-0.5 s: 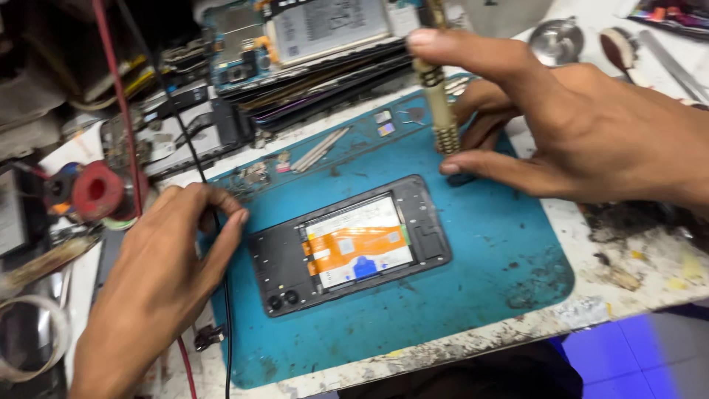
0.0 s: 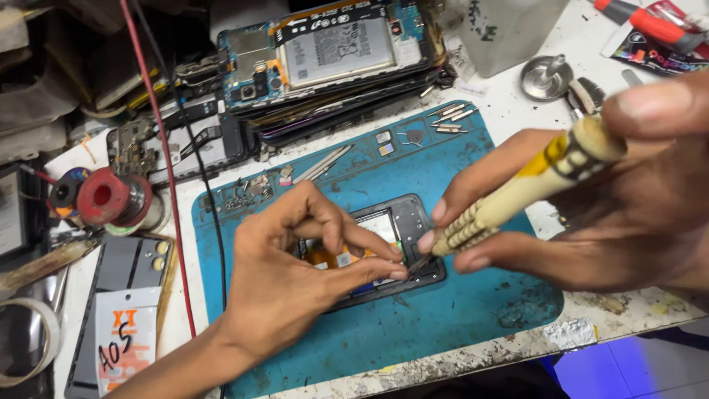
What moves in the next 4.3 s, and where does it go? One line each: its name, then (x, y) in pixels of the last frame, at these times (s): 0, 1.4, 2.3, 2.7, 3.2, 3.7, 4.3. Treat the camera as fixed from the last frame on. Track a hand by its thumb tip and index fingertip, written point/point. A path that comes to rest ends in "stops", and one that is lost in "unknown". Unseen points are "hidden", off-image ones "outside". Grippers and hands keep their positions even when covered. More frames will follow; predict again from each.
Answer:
cream-handled precision screwdriver: (515, 194) (519, 168) (490, 179) (463, 163) (466, 174) (462, 183) (528, 151)
left hand: (382, 257)/(332, 244) (407, 286)/(391, 213) (428, 334)/(405, 229) (426, 254)/(393, 190) (469, 228)/(436, 164) (414, 317)/(392, 168) (358, 266)/(343, 200)
right hand: (475, 258)/(460, 196) (482, 217)/(479, 177) (467, 222)/(456, 177) (479, 203)/(468, 106) (478, 215)/(463, 127) (467, 193)/(444, 155) (519, 172)/(518, 138)

